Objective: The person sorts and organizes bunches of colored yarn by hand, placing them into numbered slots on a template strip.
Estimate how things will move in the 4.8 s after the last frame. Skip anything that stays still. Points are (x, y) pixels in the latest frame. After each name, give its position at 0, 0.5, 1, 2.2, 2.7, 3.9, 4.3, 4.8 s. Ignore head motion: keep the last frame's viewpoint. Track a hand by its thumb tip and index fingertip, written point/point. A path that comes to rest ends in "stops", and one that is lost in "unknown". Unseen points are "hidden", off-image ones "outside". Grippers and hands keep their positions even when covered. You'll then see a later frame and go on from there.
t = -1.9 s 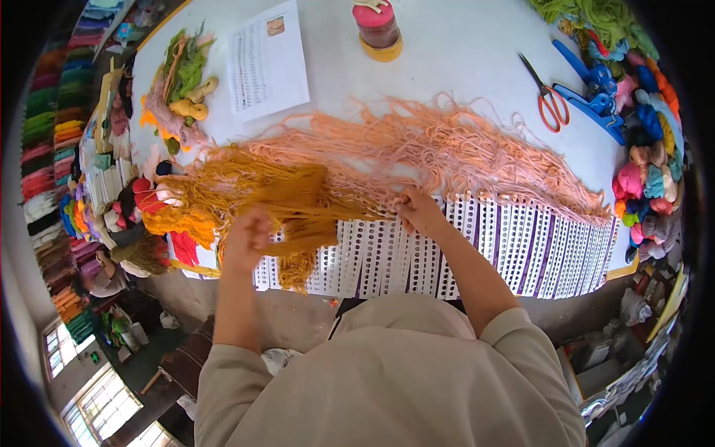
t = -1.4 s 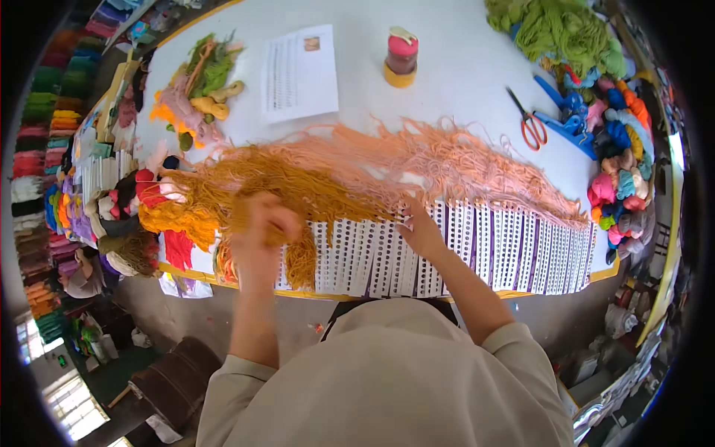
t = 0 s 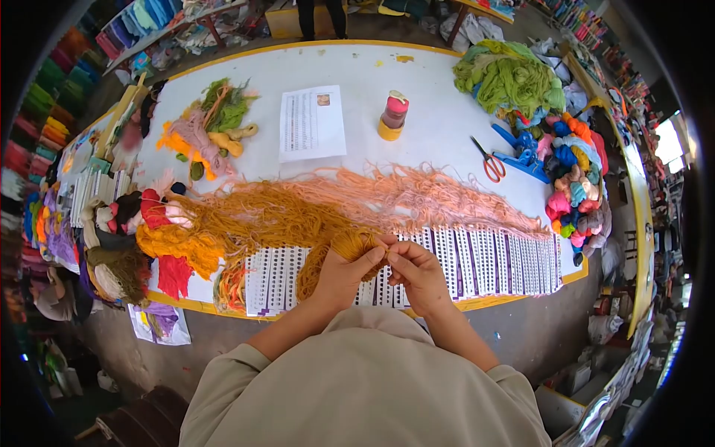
mustard yellow yarn hank: (349, 246) (279, 248) (336, 234) (355, 231) (320, 232) (353, 256) (346, 261) (344, 262)
thin mustard yarn strand: hidden (476, 259) (474, 241) (461, 240) (381, 229) hidden hidden hidden
left hand: (378, 247)/(387, 245) (207, 234)/(213, 232) (390, 232)/(392, 237) (416, 239)/(415, 239) (273, 204)/(283, 210) (377, 259)/(390, 253) (375, 268)/(385, 260) (368, 266)/(381, 262)
right hand: (393, 255)/(391, 253) (522, 247)/(524, 251) (436, 232)/(436, 230) (411, 236)/(406, 227) (407, 232)/(406, 232) (396, 266)/(395, 264) (389, 273)/(389, 270) (394, 272)/(391, 269)

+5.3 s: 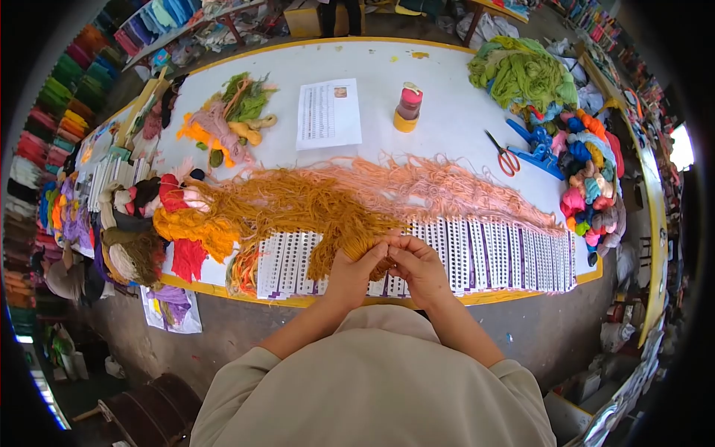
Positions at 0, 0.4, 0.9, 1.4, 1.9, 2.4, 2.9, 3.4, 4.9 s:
mustard yellow yarn hank: (353, 238) (345, 241) (315, 227) (329, 215) (357, 224) (355, 221) (350, 223) (344, 224) (310, 249)
thin mustard yarn strand: hidden hidden (478, 232) (520, 232) (485, 236) (483, 230) (483, 234) (465, 233) hidden
left hand: (383, 247)/(393, 240) (372, 244)/(382, 243) (256, 210)/(259, 212) (370, 222)/(374, 221) (415, 228)/(415, 232) (403, 230)/(403, 233) (408, 229)/(408, 235) (397, 231)/(394, 239) (352, 254)/(358, 261)
right hand: (393, 249)/(391, 243) (395, 246)/(392, 246) (526, 224)/(520, 228) (491, 228)/(492, 228) (424, 228)/(424, 226) (424, 226)/(420, 218) (423, 229)/(417, 217) (421, 225)/(420, 221) (423, 256)/(425, 239)

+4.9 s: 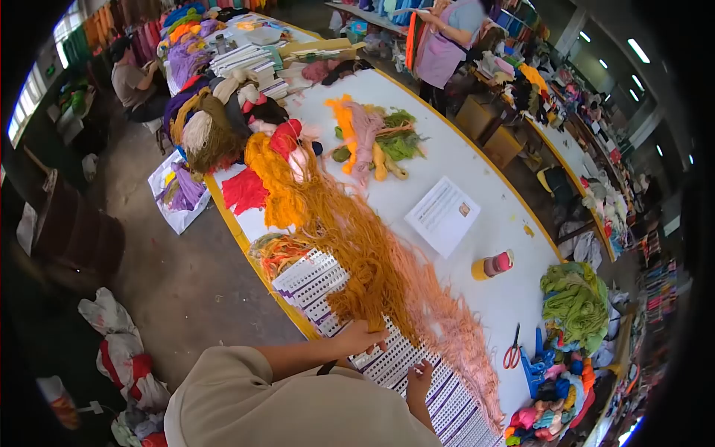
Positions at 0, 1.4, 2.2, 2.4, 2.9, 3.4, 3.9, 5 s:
mustard yellow yarn hank: (363, 302) (105, 296) (147, 342) (140, 336) (115, 285) (156, 236) (173, 241) (186, 237)
pale mint yarn bundle: hidden hidden (228, 192) (228, 192) (228, 192) (228, 192) (228, 192) (244, 198)
left hand: (389, 334)/(386, 341) (74, 277)/(79, 257) (153, 348)/(158, 348) (145, 346)/(150, 345) (118, 280)/(123, 278) (157, 237)/(161, 237) (163, 242)/(165, 244) (187, 244)/(189, 248)
right hand: (411, 370)/(422, 361) (365, 386)/(366, 380) (268, 370)/(269, 365) (203, 344)/(206, 341) (190, 305)/(197, 297) (201, 274)/(208, 264) (214, 256)/(221, 248) (243, 203)/(240, 189)

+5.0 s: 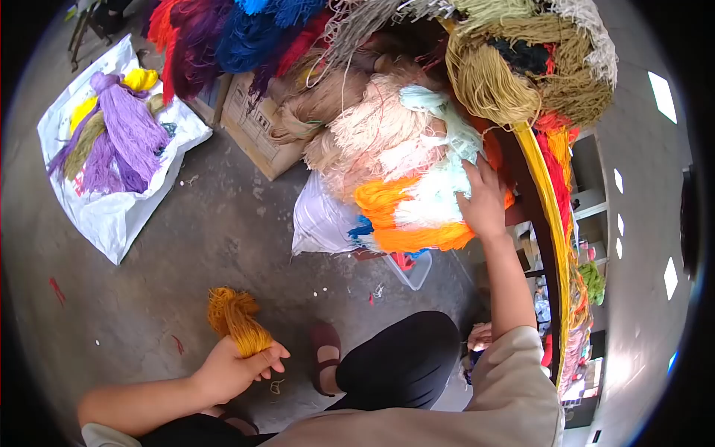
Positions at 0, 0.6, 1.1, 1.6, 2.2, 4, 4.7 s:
mustard yellow yarn hank: (240, 322) (236, 321) (234, 319) (231, 319) (227, 314) (159, 335) outside
pale mint yarn bundle: (441, 179) (421, 168) (430, 191) (430, 191) (448, 162) (446, 172) hidden
pale peach yarn bundle: (374, 136) (374, 136) (399, 136) (391, 141) (381, 145) (384, 149) hidden
left hand: (278, 354)/(285, 360) (275, 348)/(282, 354) (276, 345)/(284, 352) (271, 345)/(278, 352) (269, 340)/(277, 346) (194, 438)/(195, 429) unknown
right hand: (461, 196)/(466, 162) (422, 182)/(416, 141) (461, 135)/(463, 127) (453, 136)/(450, 109) (402, 213)/(404, 203) (406, 306)/(403, 303) outside

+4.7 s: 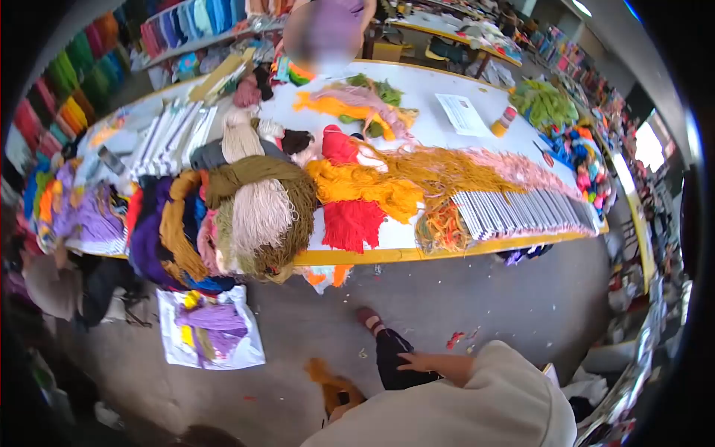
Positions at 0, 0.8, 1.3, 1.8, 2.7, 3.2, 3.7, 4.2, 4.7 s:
mustard yellow yarn hank: (335, 389) (415, 335) (486, 192) (474, 100) (532, 138) (528, 153) (549, 112) (628, 146) (658, 165)
left hand: (350, 407)/(349, 410) (399, 311)/(399, 323) (486, 187)/(487, 194) (464, 83)/(468, 88) (528, 130)/(528, 132) (525, 145)/(524, 147) (541, 83)/(543, 88) (641, 152)/(638, 157) (664, 179)/(665, 179)
right hand: (398, 369)/(398, 355) (491, 353)/(490, 354) (524, 314)/(521, 314) (522, 297)/(519, 298) (527, 204)/(525, 200) (514, 176)/(515, 169) (552, 235)/(550, 235) (627, 164)/(622, 149) (674, 185)/(674, 191)

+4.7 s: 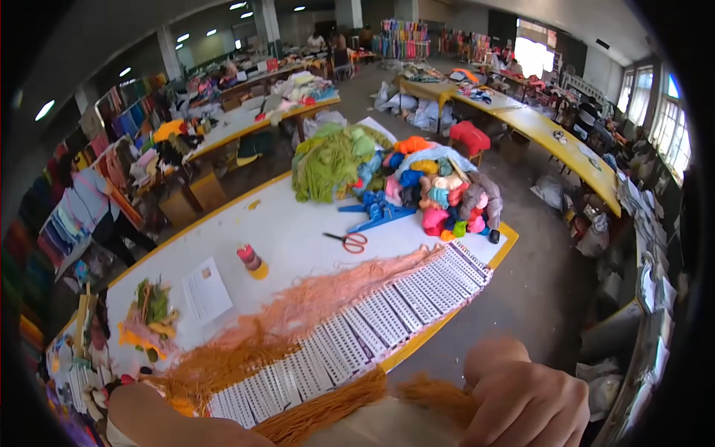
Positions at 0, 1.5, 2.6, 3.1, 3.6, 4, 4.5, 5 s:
mustard yellow yarn hank: (330, 408) (185, 369) (199, 351) (199, 349) (204, 349) (205, 349) (218, 377) (251, 355)
thin mustard yarn strand: hidden hidden hidden hidden hidden (224, 337) (430, 291) (349, 301)
left hand: outside (140, 352)/(150, 337) (205, 345)/(215, 340) (207, 344)/(213, 340) (210, 345)/(220, 340) (208, 343)/(218, 337) (156, 372)/(159, 374) (295, 335)/(298, 339)
right hand: outside (269, 363)/(257, 348) (222, 345)/(221, 345) (221, 343)/(222, 347) (221, 345)/(220, 344) (233, 334)/(233, 337) (464, 249)/(463, 252) (310, 330)/(311, 329)

